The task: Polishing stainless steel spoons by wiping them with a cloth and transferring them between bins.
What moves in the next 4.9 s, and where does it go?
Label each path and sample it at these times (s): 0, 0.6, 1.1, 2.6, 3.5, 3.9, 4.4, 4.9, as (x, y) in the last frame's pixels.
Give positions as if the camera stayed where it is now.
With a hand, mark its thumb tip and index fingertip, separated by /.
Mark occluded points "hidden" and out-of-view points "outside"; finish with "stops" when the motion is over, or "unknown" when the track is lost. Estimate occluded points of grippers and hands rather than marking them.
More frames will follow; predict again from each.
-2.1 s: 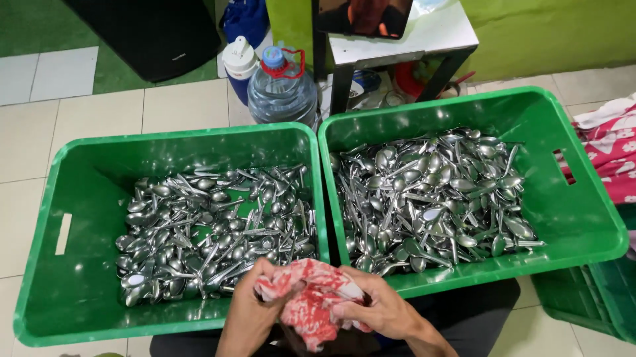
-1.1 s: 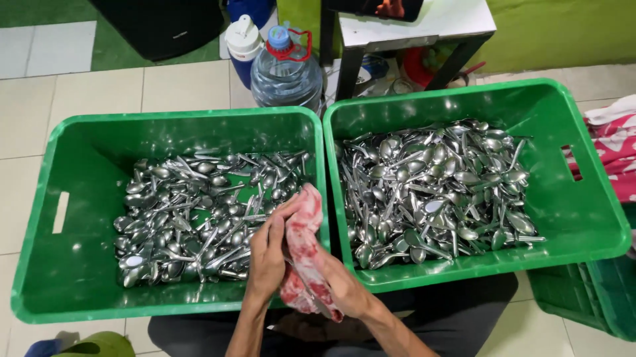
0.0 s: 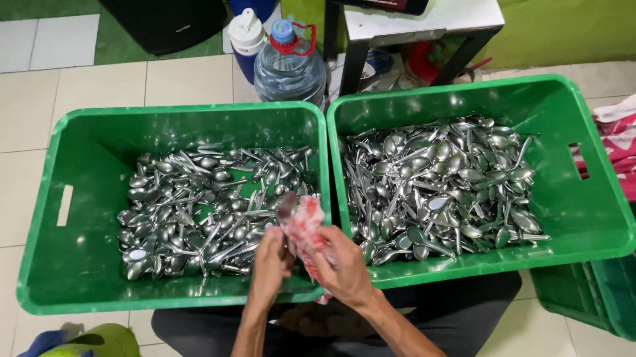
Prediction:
red and white cloth: (308, 233) (301, 223) (289, 260) (295, 266) (304, 258) (296, 207) (266, 211) (273, 209)
bunch of steel spoons: (286, 216) (290, 252) hidden hidden hidden hidden hidden hidden
bunch of steel spoons: hidden hidden hidden hidden (231, 242) (244, 233) (252, 240) (247, 238)
left hand: (279, 234)/(291, 233) (283, 270)/(288, 267) (396, 282)/(403, 258) (240, 208)/(253, 200) (234, 238)/(235, 244) (242, 243)/(242, 246) (251, 247)/(256, 255) (245, 255)/(243, 260)
right hand: (315, 250)/(316, 231) (310, 234)/(305, 230) (292, 268)/(292, 258) (293, 274)/(297, 267) (314, 253)/(309, 251) (300, 218)/(299, 203) (272, 223)/(266, 216) (278, 224)/(271, 209)

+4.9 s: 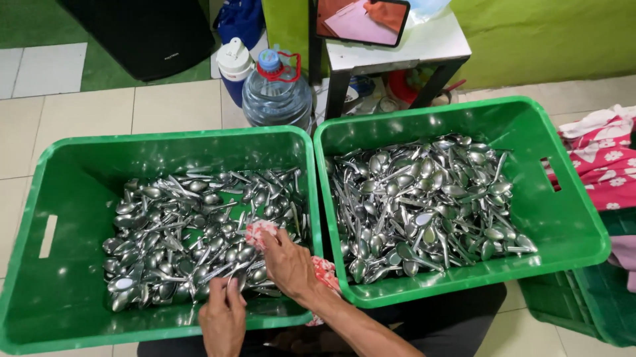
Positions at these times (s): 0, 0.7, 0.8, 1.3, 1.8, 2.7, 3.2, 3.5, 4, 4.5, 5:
red and white cloth: (262, 235) (316, 275) (318, 276) (251, 238) (245, 240) (250, 255) (319, 278) (319, 276) (265, 262) (280, 255) (287, 270)
bunch of steel spoons: (237, 266) (226, 268) (211, 274) (242, 274) (247, 279) (230, 271) (235, 273) (227, 275) (225, 235) (270, 197) (265, 202)
left hand: (235, 284)/(233, 288) (223, 279)/(221, 284) (209, 278)/(207, 285) (241, 279)/(236, 286) (247, 287)/(254, 293) (232, 284)/(229, 287) (232, 276)/(227, 279) (223, 275)/(219, 277) (226, 270)/(221, 258) (303, 281)/(296, 297) (265, 260)/(253, 241)
right hand: (268, 249)/(261, 235) (265, 271)/(248, 257) (270, 262)/(255, 253) (265, 255)/(244, 247) (263, 252)/(248, 247) (258, 270)/(246, 256) (255, 276)/(241, 264) (251, 281)/(258, 276) (264, 256)/(264, 261) (272, 233)/(269, 234) (268, 237)/(262, 236)

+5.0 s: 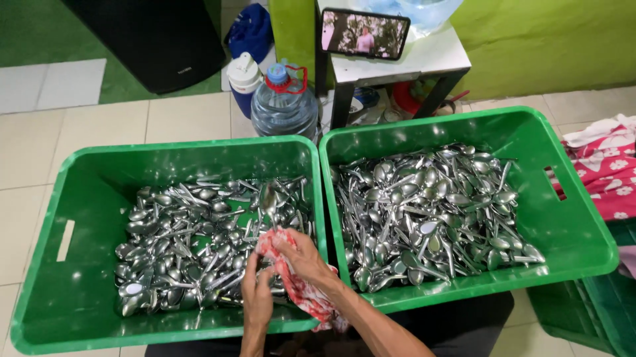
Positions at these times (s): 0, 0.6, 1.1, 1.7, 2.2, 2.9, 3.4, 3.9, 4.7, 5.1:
red and white cloth: (290, 273) (295, 285) (287, 265) (317, 287) (319, 286) (321, 288) (300, 270) (322, 286) (296, 267) (298, 269)
bunch of steel spoons: (268, 206) (245, 223) (240, 221) (253, 256) (260, 252) (256, 258) (260, 251) (254, 262) (265, 249) (274, 231)
left hand: (269, 263)/(257, 245) (259, 244)/(270, 238) (236, 249)/(252, 246) (255, 265)/(269, 273) (257, 266)/(268, 276) (258, 273)/(269, 283) (254, 281)/(263, 287) (256, 275)/(260, 281) (262, 276)/(272, 282) (278, 260)/(284, 254)
right hand: (272, 241)/(266, 240) (265, 255)/(263, 255) (286, 237)/(277, 247) (268, 241)/(262, 233) (264, 252)/(257, 243) (262, 254)/(263, 237) (290, 223)/(284, 213) (264, 248)/(254, 237) (279, 227)/(273, 235) (282, 229)/(276, 235)

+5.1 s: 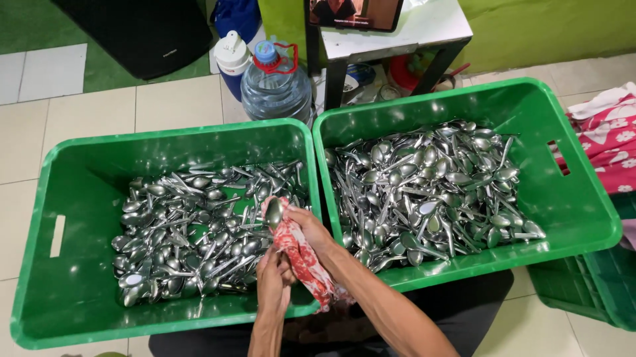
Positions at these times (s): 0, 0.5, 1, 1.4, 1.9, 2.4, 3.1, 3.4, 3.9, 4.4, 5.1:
red and white cloth: (298, 256) (298, 263) (309, 267) (316, 278) (324, 268) (324, 273) (327, 265) (310, 279) (320, 276) (320, 272) (324, 271)
bunch of steel spoons: (273, 218) (254, 214) (281, 218) (279, 264) (255, 240) (225, 237) (211, 235) (248, 245) (151, 257) hidden hidden
left hand: (277, 247)/(284, 241) (259, 242)/(271, 244) (281, 257)/(280, 251) (255, 218)/(277, 211) (239, 216)/(254, 204) (213, 218)/(222, 221) (206, 226)/(210, 223) (238, 226)/(250, 238) (138, 256)/(142, 252) (256, 216)/(257, 206) (213, 261)/(217, 254)
right hand: (281, 216)/(275, 222) (281, 220)/(277, 229) (276, 217)/(273, 213) (260, 243)/(276, 250) (264, 255)/(253, 244) (268, 257)/(267, 259) (261, 258)/(256, 238) (254, 263)/(246, 257) (261, 276)/(267, 263) (258, 290)/(270, 284) (263, 285)/(271, 279)

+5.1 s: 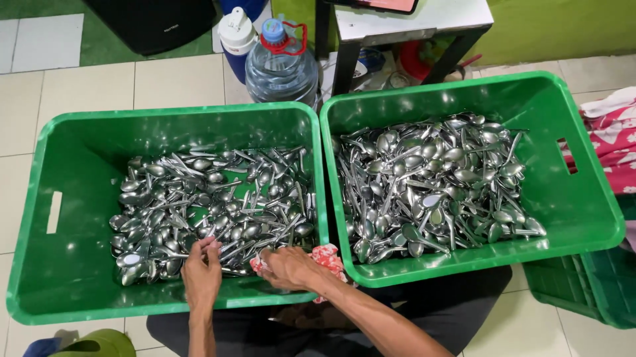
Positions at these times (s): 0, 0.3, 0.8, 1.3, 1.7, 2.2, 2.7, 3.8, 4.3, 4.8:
red and white cloth: (324, 261) (326, 262) (329, 269) (329, 268) (326, 265) (328, 266) (321, 261) (267, 192) (273, 201) (323, 252)
bunch of steel spoons: hidden hidden hidden hidden hidden (180, 195) (230, 194) (258, 218) (266, 225) (261, 227)
left hand: (212, 248)/(216, 241) (216, 248)/(217, 243) (148, 210)/(154, 221) (165, 206)/(166, 214) (174, 206)/(155, 219) (186, 201)/(171, 212) (223, 216)/(231, 217) (259, 228)/(269, 232) (263, 235)/(273, 246) (260, 236)/(270, 247)
right hand: (262, 273)/(270, 267) (264, 274)/(271, 264) (272, 276)/(275, 271) (273, 278)/(276, 271) (272, 275)/(275, 263) (272, 277)/(276, 269) (270, 226)/(270, 231) (269, 200)/(263, 188) (272, 200)/(273, 181) (274, 214)/(262, 184)

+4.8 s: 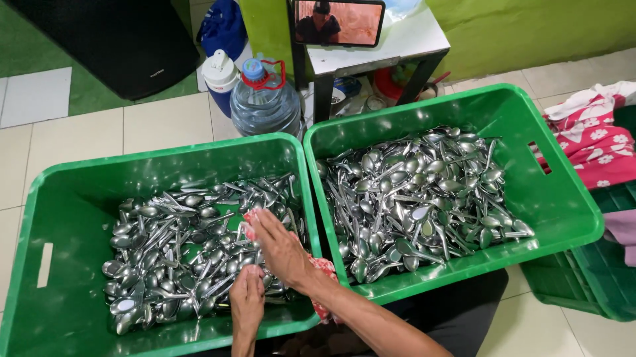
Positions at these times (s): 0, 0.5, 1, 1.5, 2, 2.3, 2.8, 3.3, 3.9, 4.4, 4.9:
red and white cloth: (318, 278) (321, 276) (296, 254) (314, 275) (313, 265) (317, 262) (320, 268) (283, 263) (288, 259) (283, 258) (313, 266)
bunch of steel spoons: (254, 258) (251, 261) (248, 259) (250, 234) (246, 253) (247, 257) (253, 252) (250, 240) (266, 244) stops
left hand: (254, 267)/(265, 277) (257, 274)/(262, 279) (247, 269)/(258, 277) (250, 259)/(258, 259) (250, 267)/(254, 274) (251, 269)/(256, 275) (252, 272)/(259, 272) (258, 265)/(269, 267) (263, 270)/(276, 277) (265, 261)/(277, 267) (263, 267)/(265, 259)
right hand: (266, 243)/(252, 215) (265, 245)/(247, 235) (282, 201)/(273, 201) (259, 225)/(255, 218) (251, 241)/(249, 240) (251, 235)/(254, 232) (258, 233)/(254, 229) (267, 226)/(256, 229) (273, 219)/(261, 222) (272, 218)/(254, 236) (258, 234)/(254, 228)

